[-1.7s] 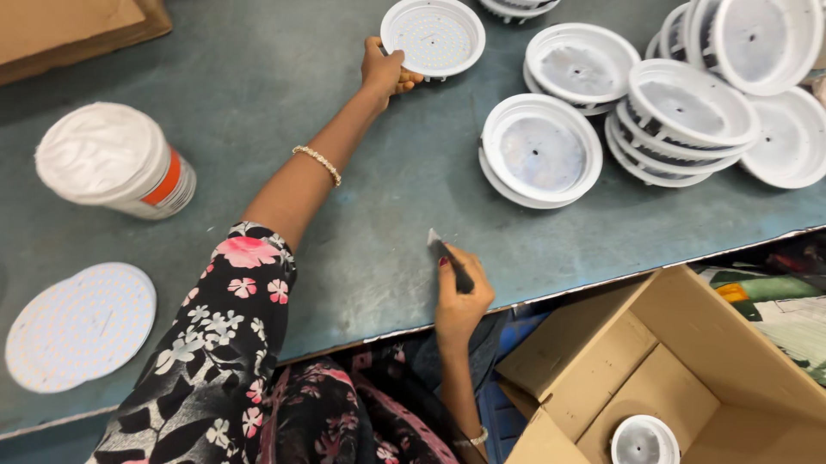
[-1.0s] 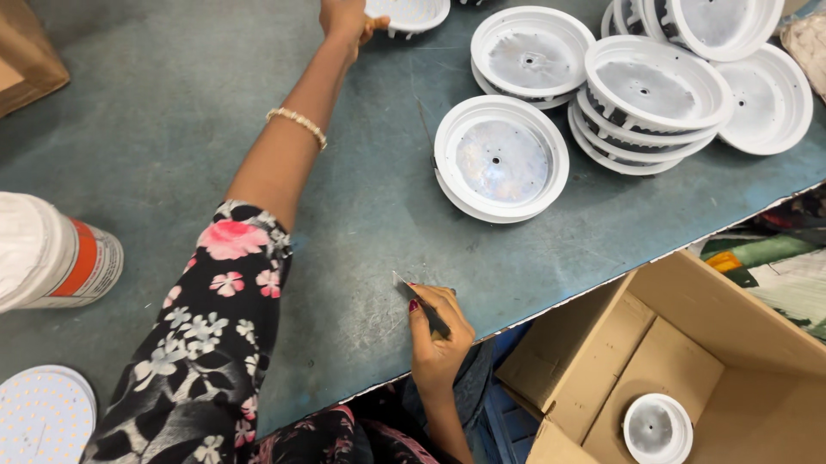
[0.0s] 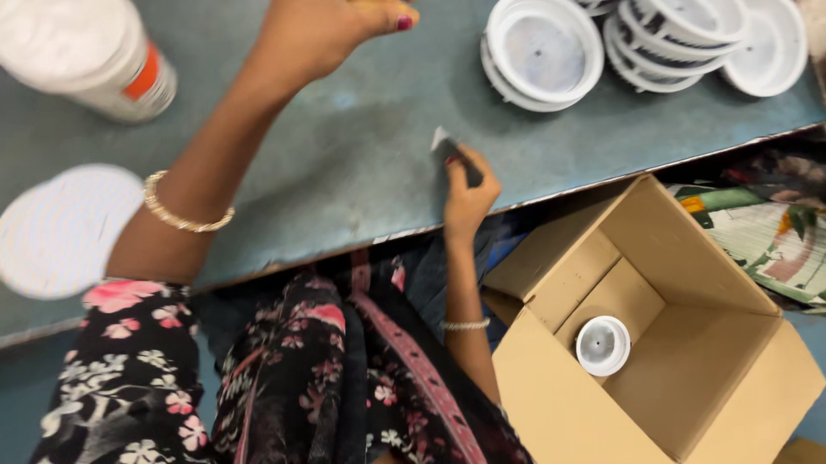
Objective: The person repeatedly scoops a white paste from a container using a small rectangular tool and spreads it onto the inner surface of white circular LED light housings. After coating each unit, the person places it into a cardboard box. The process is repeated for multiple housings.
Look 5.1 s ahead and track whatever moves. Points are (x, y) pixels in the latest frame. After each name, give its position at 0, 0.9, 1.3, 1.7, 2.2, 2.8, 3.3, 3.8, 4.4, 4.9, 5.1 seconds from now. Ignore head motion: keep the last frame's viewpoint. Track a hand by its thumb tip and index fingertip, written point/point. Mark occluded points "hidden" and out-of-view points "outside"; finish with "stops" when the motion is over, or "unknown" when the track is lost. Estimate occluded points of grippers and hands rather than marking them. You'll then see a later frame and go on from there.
small rectangular metal scraper: (457, 156) (492, 149) (564, 84) (580, 49) (504, 96) (369, 105) outside (72, 30) outside (41, 3) outside
white round light housing: (543, 49) hidden hidden (566, 24) (493, 34) (304, 153) (313, 149) (302, 148) (304, 148) stops
right hand: (455, 160)/(459, 149) (480, 142)/(481, 137) (592, 69)/(591, 56) (595, 41)/(596, 36) (519, 100)/(518, 94) (370, 102)/(367, 100) outside (75, 28)/(61, 25) outside (27, 1)/outside outside

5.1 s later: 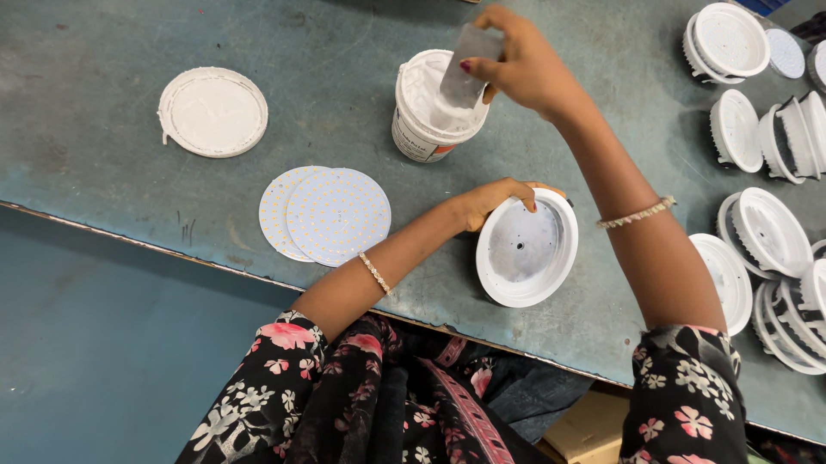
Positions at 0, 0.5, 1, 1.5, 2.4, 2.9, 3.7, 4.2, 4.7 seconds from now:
small rectangular metal scraper: (470, 66) (576, 129) (553, 235) (535, 257) (536, 221) (514, 268) (528, 265) (560, 222) (558, 249)
white round light housing: (527, 246) (528, 249) (532, 236) (533, 237) (526, 230) (526, 226) stops
left hand: (529, 208)/(561, 200) (542, 194)/(559, 204) (532, 196)/(545, 204) (531, 210)/(549, 193) (534, 199)/(554, 173) (527, 190)/(551, 165) stops
right hand: (467, 68)/(475, 46) (583, 135)/(584, 115) (550, 260)/(557, 230) (535, 278)/(541, 254) (535, 224)/(535, 201) (519, 270)/(500, 249) (527, 270)/(526, 247) (559, 227)/(554, 209) (549, 253)/(542, 234)

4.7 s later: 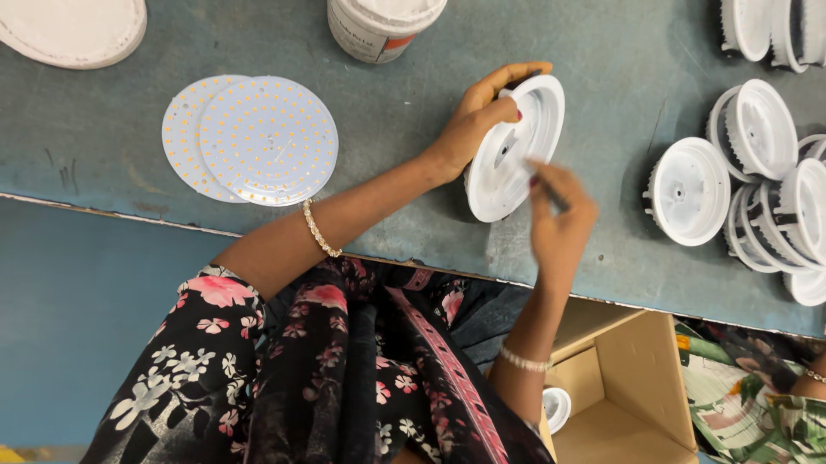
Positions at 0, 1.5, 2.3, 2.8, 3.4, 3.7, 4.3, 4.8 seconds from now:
small rectangular metal scraper: (543, 183) (551, 127) (517, 133) (551, 193) (527, 204) (539, 173) (512, 210) (496, 180)
left hand: (515, 114)/(548, 70) (503, 130)/(543, 83) (522, 102)/(545, 89) (522, 103)/(545, 87) (522, 107)/(543, 88) (519, 106)/(541, 90) (518, 114)/(531, 84) (515, 110)/(526, 81)
right hand: (533, 186)/(527, 164) (550, 152)/(555, 128) (517, 154)/(521, 125) (546, 194)/(541, 171) (525, 203)/(524, 187) (538, 181)/(536, 151) (504, 210)/(512, 187) (499, 186)/(489, 158)

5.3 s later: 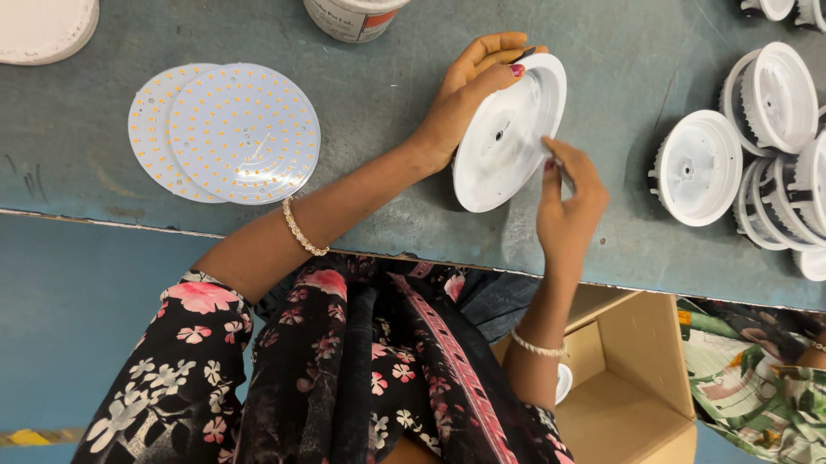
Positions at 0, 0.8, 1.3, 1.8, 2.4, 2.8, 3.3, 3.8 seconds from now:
small rectangular metal scraper: (555, 161) (538, 136) (555, 141) (570, 126) (564, 105) (532, 182) (554, 173) (555, 168)
white round light housing: (508, 133) (511, 132) (512, 130) (515, 130) (515, 132) (510, 125) (496, 110) (496, 110)
round LED board: (244, 133) (244, 133) (244, 133) (244, 133) (244, 133) (244, 133) (244, 133) (227, 122)
left hand: (512, 74)/(522, 43) (514, 69)/(527, 42) (516, 68)/(527, 39) (519, 71)/(530, 38) (522, 70)/(532, 41) (504, 49)/(511, 41) (445, 94)/(412, 52) (319, 156)/(228, 41)
right hand: (549, 167)/(547, 144) (529, 143)/(526, 118) (549, 145)/(555, 126) (560, 129)/(565, 106) (553, 111)/(558, 88) (526, 182)/(521, 159) (561, 177)/(564, 167) (559, 168)/(562, 150)

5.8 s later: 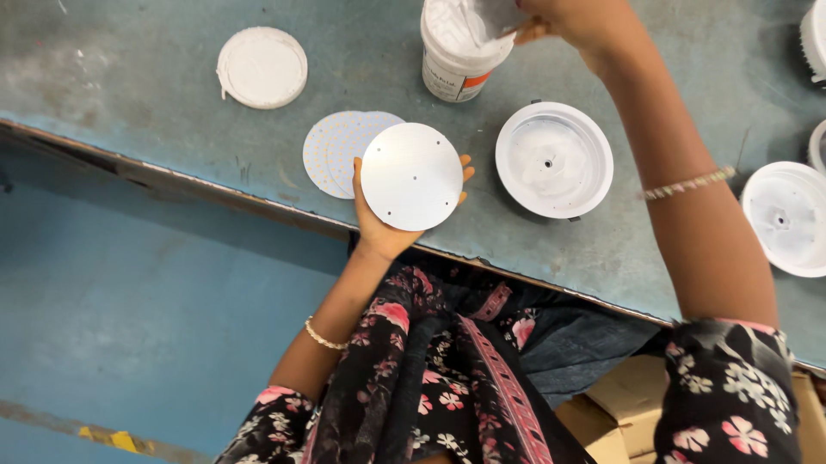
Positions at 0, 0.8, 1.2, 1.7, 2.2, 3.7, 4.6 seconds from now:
small rectangular metal scraper: (497, 18) (544, 180) (543, 213) (599, 184) (575, 211) (575, 216) (574, 240)
round LED board: (412, 177) (532, 189) (531, 195) (538, 203) (539, 204) (546, 198) (557, 180)
left hand: (351, 156)/(433, 137) (484, 174)/(540, 161) (490, 177)/(554, 167) (505, 180)/(552, 176) (510, 177)/(550, 189) (513, 159)/(565, 164) (555, 196)/(553, 145)
right hand: (520, 0)/outside (548, 222)/(548, 174) (556, 245)/(549, 211) (600, 194)/(597, 175) (572, 218)/(574, 198) (586, 228)/(580, 200) (571, 241)/(573, 219)

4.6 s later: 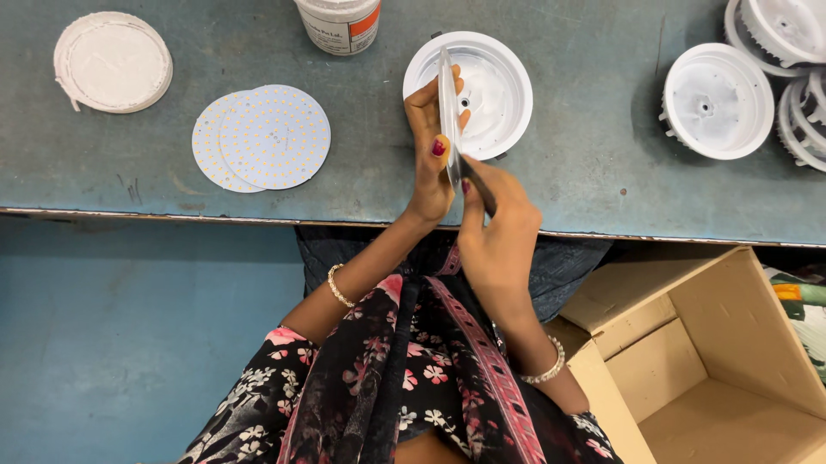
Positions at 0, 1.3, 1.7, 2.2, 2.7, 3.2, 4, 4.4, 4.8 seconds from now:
small rectangular metal scraper: (475, 183) (473, 187) (527, 162) (611, 196) (631, 188) (628, 183) (634, 192) (632, 194) (636, 188)
round LED board: (448, 119) (463, 133) (481, 150) (457, 93) (471, 105) (469, 108) hidden hidden hidden
white round light housing: (787, 24) (787, 24) (787, 24) (787, 24) (787, 24) (787, 24) (787, 24) (800, 37) (652, 70)
left hand: (441, 140)/(439, 79) (416, 114)/(473, 96) (423, 114)/(493, 103) (425, 66)/(471, 58) (502, 140)/(496, 67) (429, 99)/(423, 78) (695, 3)/outside (746, 17)/(741, 12) (549, 42)/(575, 16)
right hand: (472, 185)/(468, 160) (485, 192)/(464, 158) (539, 188)/(524, 147) (607, 187)/(606, 162) (628, 189)/(636, 169) (628, 187)/(632, 168) (634, 195)/(641, 174) (632, 194)/(639, 174) (636, 183)/(641, 167)

